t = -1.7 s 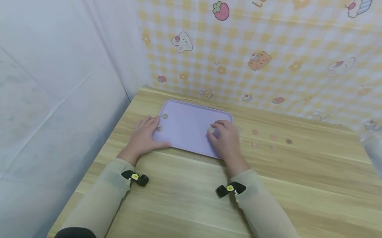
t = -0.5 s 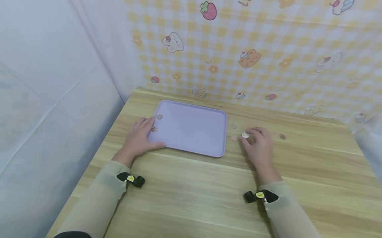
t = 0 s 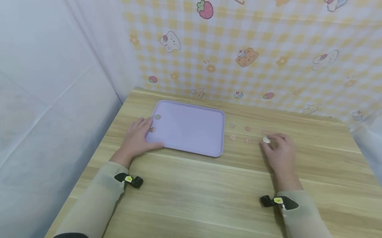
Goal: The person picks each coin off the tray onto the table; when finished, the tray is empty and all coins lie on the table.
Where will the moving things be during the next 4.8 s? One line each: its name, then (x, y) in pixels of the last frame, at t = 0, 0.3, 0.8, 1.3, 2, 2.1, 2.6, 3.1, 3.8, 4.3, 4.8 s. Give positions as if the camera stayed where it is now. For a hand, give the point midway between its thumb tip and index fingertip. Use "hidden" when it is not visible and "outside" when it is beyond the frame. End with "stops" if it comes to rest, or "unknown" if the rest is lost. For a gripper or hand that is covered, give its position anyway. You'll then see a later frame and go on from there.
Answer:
silver coin: (266, 140) (276, 143) (278, 146) hidden hidden hidden hidden (281, 148) stops
right hand: (263, 140) (274, 143) (279, 146) (278, 146) (280, 146) (280, 146) (271, 141) (243, 134) (205, 132) (189, 132) (172, 134)

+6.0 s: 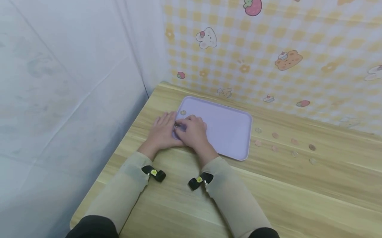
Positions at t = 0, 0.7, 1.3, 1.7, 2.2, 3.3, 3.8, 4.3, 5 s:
silver coin: (177, 125) (177, 126) (178, 128) (177, 128) (174, 131) (194, 118) (205, 123) (225, 124) (266, 134)
right hand: (172, 126) (174, 125) (173, 129) (173, 128) (173, 130) (190, 117) (202, 122) (223, 122) (266, 132)

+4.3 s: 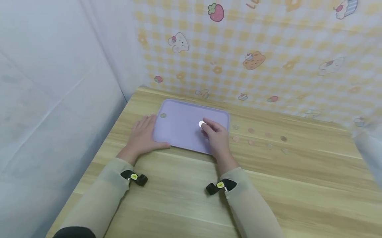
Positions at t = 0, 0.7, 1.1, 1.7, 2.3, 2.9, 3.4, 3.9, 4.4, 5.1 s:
silver coin: (202, 124) (240, 130) (274, 135) (297, 140) (302, 142) (304, 142) (304, 143) (302, 144) stops
right hand: (200, 122) (241, 128) (276, 133) (301, 138) (306, 140) (309, 142) (308, 142) (299, 135) (248, 123) (203, 123)

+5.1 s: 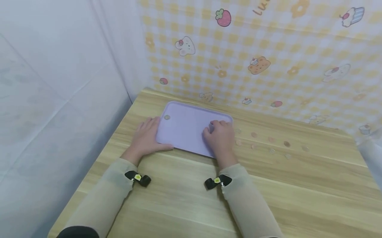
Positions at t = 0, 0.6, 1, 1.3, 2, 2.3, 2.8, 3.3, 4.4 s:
silver coin: (167, 117) (167, 117) (167, 117) (168, 118) (170, 121) (168, 124) (166, 124) (168, 122) (211, 133)
right hand: (207, 126) (184, 127) (172, 124) (163, 118) (168, 119) (167, 123) (163, 123) (168, 119) (212, 130)

